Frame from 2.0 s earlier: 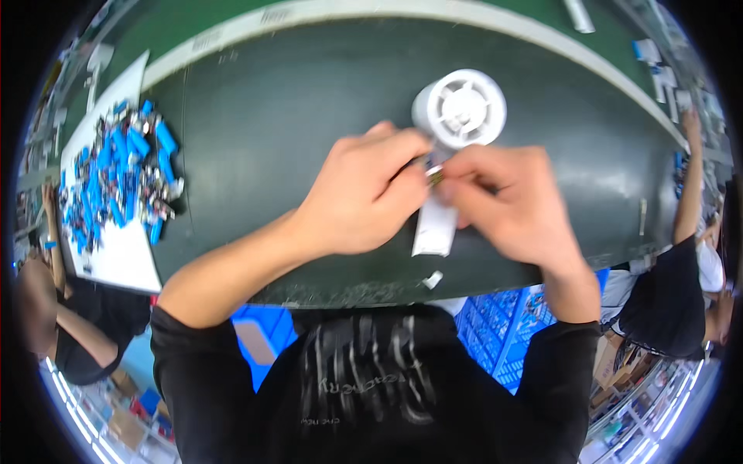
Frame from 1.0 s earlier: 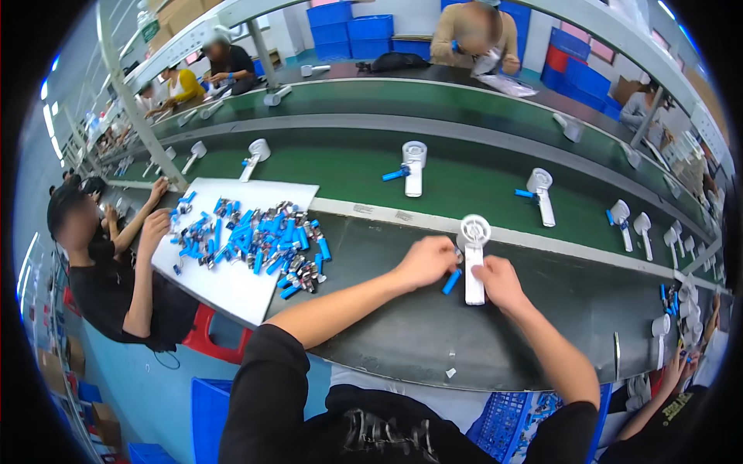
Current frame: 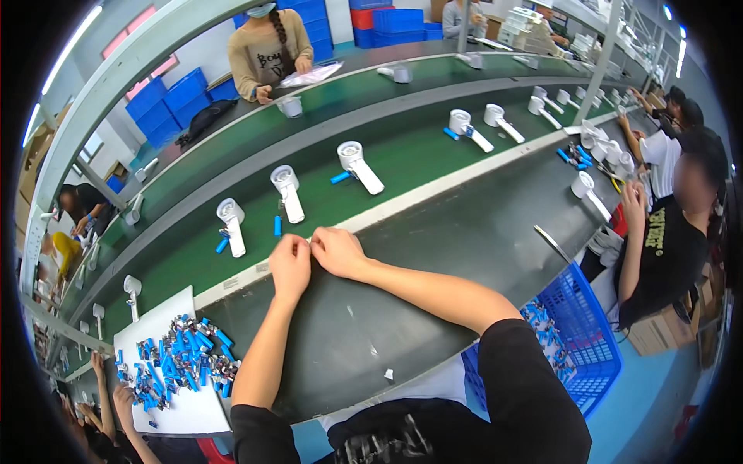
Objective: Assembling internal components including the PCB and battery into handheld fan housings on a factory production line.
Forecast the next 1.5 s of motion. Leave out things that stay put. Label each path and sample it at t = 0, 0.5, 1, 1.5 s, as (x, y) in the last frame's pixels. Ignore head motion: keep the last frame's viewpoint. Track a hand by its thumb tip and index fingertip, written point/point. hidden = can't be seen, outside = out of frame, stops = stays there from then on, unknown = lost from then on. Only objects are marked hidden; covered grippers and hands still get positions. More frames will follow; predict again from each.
left hand: (302, 240)/(301, 244) (336, 262)/(335, 259) (549, 418)/(570, 404) (485, 375)/(506, 358)
right hand: (314, 244)/(319, 243) (332, 252)/(334, 251) (369, 243)/(369, 241) (373, 229)/(375, 227)

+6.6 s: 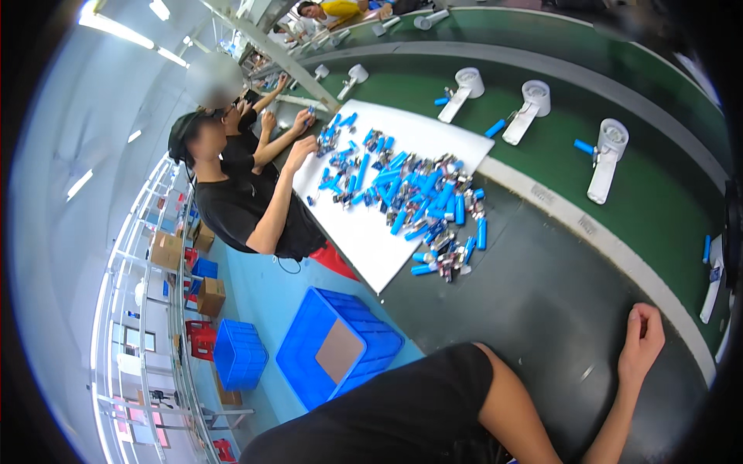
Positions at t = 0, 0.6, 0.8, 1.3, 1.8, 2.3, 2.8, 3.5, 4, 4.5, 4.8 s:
tangled blue batteries with circuit boards: hidden hidden hidden hidden hidden hidden hidden hidden (448, 274) (468, 263) (489, 309)
left hand: outside outside outside outside outside/(560, 463) (566, 460)/(563, 463) outside outside (433, 302)/(437, 301) (467, 270)/(468, 257) (483, 302)/(480, 288)
right hand: (639, 313)/(638, 314) (638, 333)/(641, 325) (652, 334)/(651, 323) (649, 329)/(645, 325) (634, 314)/(631, 308) (682, 315)/(684, 308) unknown

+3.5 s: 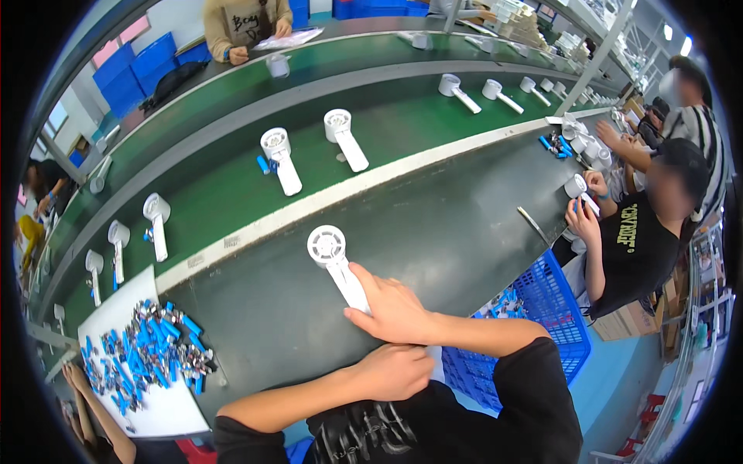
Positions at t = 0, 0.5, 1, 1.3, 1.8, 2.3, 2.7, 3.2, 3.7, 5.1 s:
blue battery with circuit board: hidden hidden hidden (233, 366) (252, 363) (250, 361) (283, 344) (312, 328) (333, 307) (322, 306)
blue battery with circuit board: hidden hidden hidden hidden (266, 317) (252, 298) stops
tangled blue batteries with circuit boards: hidden (199, 368) (202, 350) (233, 354) (267, 330) (246, 325) stops
left hand: (422, 375)/(419, 371) (217, 391)/(219, 388) (206, 353)/(197, 347) (223, 356)/(212, 351) (266, 316)/(255, 314) (249, 377)/(239, 375) (284, 365)/(273, 362) (311, 332)/(303, 318) (336, 297)/(326, 288) (322, 295)/(324, 273)
right hand: (353, 310)/(356, 261) (372, 282)/(350, 266) (358, 269)/(351, 263) (362, 270)/(353, 263) (363, 272)/(352, 266) (364, 273)/(353, 266) (363, 269)/(355, 262) (360, 256)/(354, 253) (355, 263)/(350, 259) (363, 284)/(351, 275)

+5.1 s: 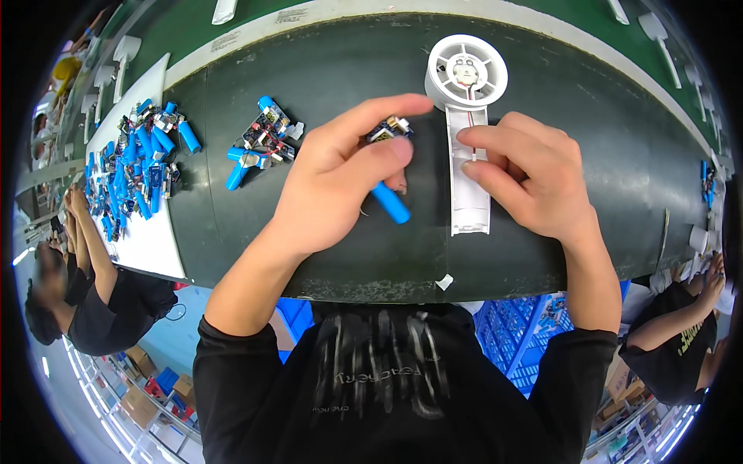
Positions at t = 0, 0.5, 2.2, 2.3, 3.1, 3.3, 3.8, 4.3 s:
white handheld fan housing: (467, 122) (468, 121) (467, 154) (467, 154) (465, 165) (465, 168) (463, 184) (458, 190)
blue battery with circuit board: (391, 168) (410, 158) (434, 181) (434, 181) (427, 195) (426, 199) (426, 218) (426, 230)
left hand: (400, 151)/(419, 113) (405, 141)/(411, 114) (433, 185)/(441, 155) (433, 186)/(441, 155) (433, 194)/(440, 165) (430, 198)/(439, 167) (428, 213)/(437, 188) (426, 226)/(430, 204)
right hand: (474, 164)/(465, 141) (480, 151)/(466, 132) (467, 179)/(481, 181) (468, 180)/(480, 181) (471, 191)/(480, 191) (470, 196)/(481, 196) (466, 218)/(483, 213) (463, 232)/(468, 219)

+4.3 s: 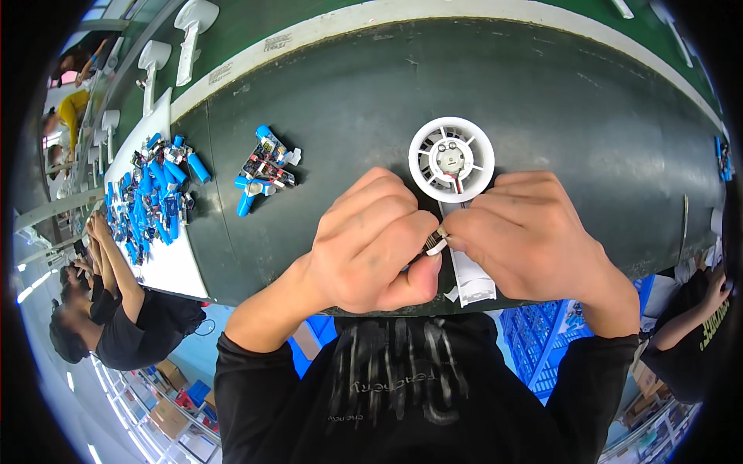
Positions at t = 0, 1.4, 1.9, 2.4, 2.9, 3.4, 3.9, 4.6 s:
white handheld fan housing: (459, 203) (450, 196) (332, 11) outside (137, 58) stops
blue battery with circuit board: (432, 244) (403, 218) (315, 97) (258, 15) (187, 36) stops
white handheld fan housing: hidden outside outside outside outside (552, 29) (492, 201) (493, 181)
blue battery with circuit board: (272, 144) (272, 144) (272, 144) (272, 144) (272, 144) (280, 186) (267, 187) (198, 222)
tangled blue batteries with circuit boards: (258, 186) (258, 186) (258, 186) (258, 186) (258, 186) (273, 202) (272, 206) (232, 238)
left hand: (425, 245)/(425, 225) (413, 212)/(420, 174) (311, 35)/(322, 30) outside (261, 137)/(256, 106) (299, 190)/(282, 149) (281, 186)/(271, 154) (208, 205)/(208, 187)
right hand: (464, 248)/(467, 235) (456, 214)/(473, 225) (369, 43)/(377, 59) outside outside (548, 71)/(545, 23) (507, 202)/(495, 181) (489, 185)/(489, 153)

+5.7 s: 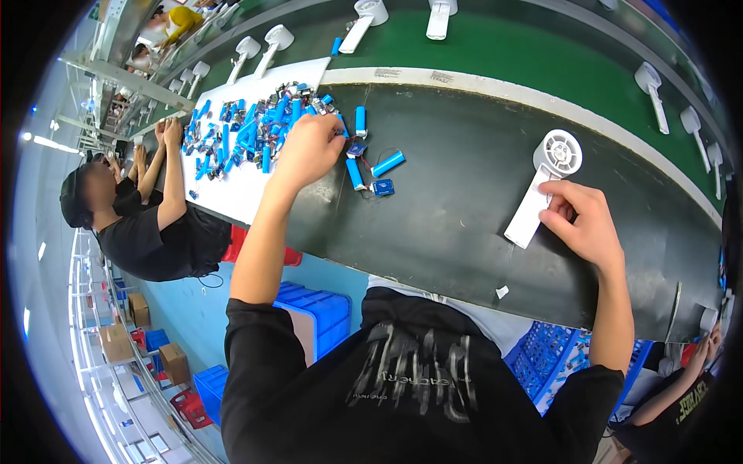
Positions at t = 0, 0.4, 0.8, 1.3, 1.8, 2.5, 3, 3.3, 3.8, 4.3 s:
white handheld fan housing: (544, 182) (553, 187) (562, 182) (559, 171) (561, 172) (563, 172) (566, 178) (571, 176) (564, 175) (569, 164)
blue battery with circuit board: (353, 125) (446, 135) (507, 190) (506, 194) (485, 190) (471, 167) (535, 186) (531, 190) (527, 196) (530, 204)
left hand: (340, 138)/(338, 126) (437, 132)/(443, 130) (501, 177)/(513, 169) (487, 169)/(510, 161) (472, 198)/(479, 190) (448, 154)/(456, 146) (526, 185)/(533, 170) (523, 186)/(538, 174) (518, 201)/(536, 183) (522, 199)/(532, 181)
right hand: (546, 212)/(543, 194) (557, 193)/(559, 198) (558, 206)/(557, 193) (555, 193)/(556, 186) (552, 194)/(555, 188) (555, 191)/(556, 189) (549, 194)/(542, 197) (549, 194)/(542, 198) (548, 200)/(544, 203) (553, 188)/(557, 176)

